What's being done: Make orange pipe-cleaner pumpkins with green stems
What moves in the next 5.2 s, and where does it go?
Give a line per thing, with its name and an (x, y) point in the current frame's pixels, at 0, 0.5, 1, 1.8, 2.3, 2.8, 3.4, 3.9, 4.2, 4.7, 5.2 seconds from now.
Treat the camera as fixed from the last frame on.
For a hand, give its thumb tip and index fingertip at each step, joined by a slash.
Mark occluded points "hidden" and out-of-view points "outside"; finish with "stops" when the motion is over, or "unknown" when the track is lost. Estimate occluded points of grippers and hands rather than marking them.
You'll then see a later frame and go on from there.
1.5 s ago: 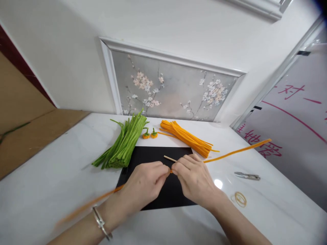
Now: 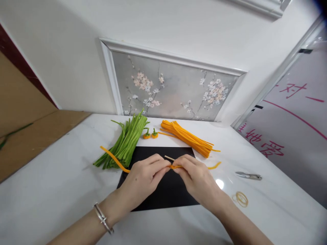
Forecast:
long orange pipe cleaner: (173, 167) (172, 167) (176, 175) (181, 166) (206, 169) (217, 178) (225, 183) (222, 165) (215, 162) (211, 155) (211, 163)
thin wooden stick: (172, 159) (172, 159) (172, 159) (172, 159) (172, 159) (172, 159) (171, 163) (172, 174) (179, 165) (179, 183) (185, 182)
left hand: (167, 167)/(173, 169) (168, 166)/(172, 174) (168, 175)/(173, 173) (167, 168)/(169, 168) (167, 174)/(166, 178) (167, 175)/(169, 177) (158, 153)/(162, 154) (169, 168)/(165, 170) (166, 165)/(169, 167) (172, 175)/(167, 187) (174, 180)/(172, 178)
right hand: (178, 167)/(173, 168) (180, 168)/(174, 170) (176, 175)/(177, 181) (191, 165)/(191, 172) (175, 179)/(170, 165) (174, 175)/(175, 170) (182, 164)/(182, 166) (186, 161)/(181, 161) (187, 159)/(176, 158) (180, 166)/(175, 168) (181, 167)/(174, 168)

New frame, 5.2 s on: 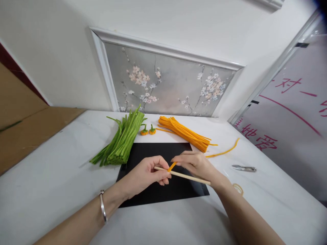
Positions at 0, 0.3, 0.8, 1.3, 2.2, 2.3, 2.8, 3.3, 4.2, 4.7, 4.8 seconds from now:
long orange pipe cleaner: (208, 157) (205, 164) (208, 173) (213, 183) (219, 161) (223, 164) (213, 168) (174, 164) (216, 170) (192, 183) (193, 184)
thin wooden stick: (183, 176) (179, 165) (172, 156) (171, 157) (177, 173) (179, 176) (178, 157) (176, 166) (170, 153) (173, 161) (173, 161)
left hand: (172, 174)/(169, 173) (170, 166)/(165, 166) (162, 159)/(170, 157) (161, 159)/(168, 157) (168, 172)/(170, 172) (169, 174)/(171, 172) (161, 161)/(169, 158) (165, 166)/(172, 168) (158, 156)/(166, 154) (166, 164)/(174, 162) (168, 168)/(175, 161)
right hand: (178, 162)/(172, 163) (172, 168)/(169, 175) (171, 171)/(170, 176) (169, 174)/(166, 175) (173, 161)/(174, 164) (174, 165)/(174, 169) (173, 175)/(174, 177) (179, 161)/(178, 162) (173, 177)/(178, 181) (176, 159)/(178, 161) (176, 158)/(179, 162)

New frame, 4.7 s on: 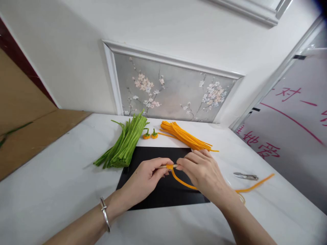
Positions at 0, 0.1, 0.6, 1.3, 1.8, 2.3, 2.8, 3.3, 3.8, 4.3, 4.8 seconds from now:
long orange pipe cleaner: (193, 188) (194, 189) (188, 180) (174, 164) (182, 160) (172, 178) (176, 169) (176, 166) (176, 165) (173, 181) (180, 163)
thin wooden stick: (176, 165) (176, 165) (177, 151) (172, 155) (190, 184) (181, 157) (173, 152) (182, 175) (184, 171) (178, 162) (183, 175)
left hand: (168, 168)/(176, 167) (170, 172)/(177, 166) (164, 158)/(167, 159) (162, 159)/(165, 160) (173, 180)/(176, 183) (161, 162)/(169, 150) (160, 157)/(166, 154) (165, 171)/(171, 174) (165, 168)/(172, 170) (164, 163)/(173, 161) (166, 170)/(173, 173)
right hand: (179, 164)/(180, 166) (178, 163)/(180, 166) (180, 161)/(196, 136) (182, 166)/(179, 167) (184, 156)/(182, 157) (173, 185)/(178, 191) (181, 173)/(180, 174) (183, 162)/(181, 163) (180, 164)/(183, 169) (178, 187)/(184, 194) (185, 160)/(187, 160)

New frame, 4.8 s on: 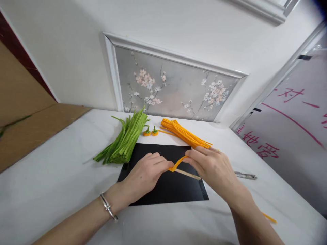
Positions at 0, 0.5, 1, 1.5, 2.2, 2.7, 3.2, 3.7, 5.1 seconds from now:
long orange pipe cleaner: (180, 161) (174, 166) (185, 169) (173, 164) (176, 161) (174, 159) (169, 173) (165, 168) (170, 175)
thin wooden stick: (182, 172) (184, 168) (180, 159) (171, 147) (178, 174) (180, 171) (173, 157) (171, 155) (176, 161)
left hand: (166, 167)/(173, 170) (164, 165)/(178, 157) (169, 166)/(177, 163) (163, 157)/(167, 155) (170, 174)/(171, 178) (169, 169)/(173, 171) (161, 159)/(170, 155) (159, 158)/(168, 155) (164, 162)/(170, 158)
right hand: (185, 157)/(187, 157) (176, 172)/(182, 179) (184, 158)/(182, 160) (174, 169)/(171, 169) (180, 160)/(180, 159) (179, 156)/(178, 158) (171, 179)/(176, 184) (166, 174)/(168, 179) (172, 183)/(178, 189)

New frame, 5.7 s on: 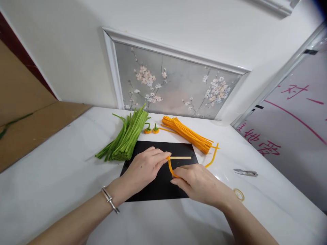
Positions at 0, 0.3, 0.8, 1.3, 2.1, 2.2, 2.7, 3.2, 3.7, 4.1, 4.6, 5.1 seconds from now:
long orange pipe cleaner: (171, 170) (175, 165) (178, 162) (172, 169) (171, 164) (170, 165) (175, 164) (177, 168) (173, 165) (169, 159) (179, 161) (176, 166)
thin wooden stick: (176, 158) (178, 169) (182, 171) (178, 159) (174, 149) (174, 150) (177, 166) (184, 172) (178, 159) (171, 146) (181, 165) (183, 168)
left hand: (166, 158)/(173, 156) (170, 165)/(174, 164) (174, 168)/(176, 170) (167, 160)/(175, 156) (166, 153)/(168, 162) (165, 153)/(169, 159) (169, 164)/(170, 165) (173, 168)/(181, 164) (169, 159)/(173, 159) (162, 151)/(168, 148) (172, 166)/(174, 163) (174, 166)/(181, 159)
right hand: (175, 179)/(182, 186) (179, 165)/(178, 168) (183, 154)/(181, 156) (171, 178)/(176, 181) (173, 173)/(177, 177) (174, 175)/(178, 181) (180, 162)/(180, 163) (182, 158)/(178, 159) (175, 172)/(177, 175) (177, 171)/(178, 176) (188, 154)/(185, 155) (180, 160)/(184, 167)

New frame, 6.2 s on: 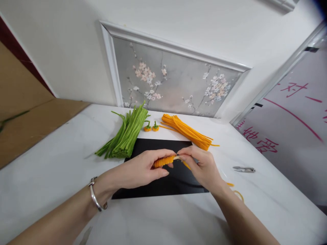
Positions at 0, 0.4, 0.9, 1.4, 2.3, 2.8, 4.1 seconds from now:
long orange pipe cleaner: (167, 161) (165, 154) (164, 157) (176, 161) (173, 160) (171, 161) (175, 165)
thin wooden stick: (177, 157) (173, 151) (169, 146) (180, 164) (180, 162) (176, 154) (182, 167)
left hand: (168, 171)/(181, 158) (168, 158)/(175, 156) (160, 152)/(169, 150) (165, 165)/(172, 167) (173, 165)/(171, 168) (171, 158)/(170, 157) (176, 168)/(176, 162)
right hand: (183, 155)/(177, 157) (174, 165)/(174, 147) (173, 169)/(170, 172) (187, 149)/(184, 153) (179, 161)/(181, 171) (176, 173)/(183, 181) (182, 163)/(181, 169)

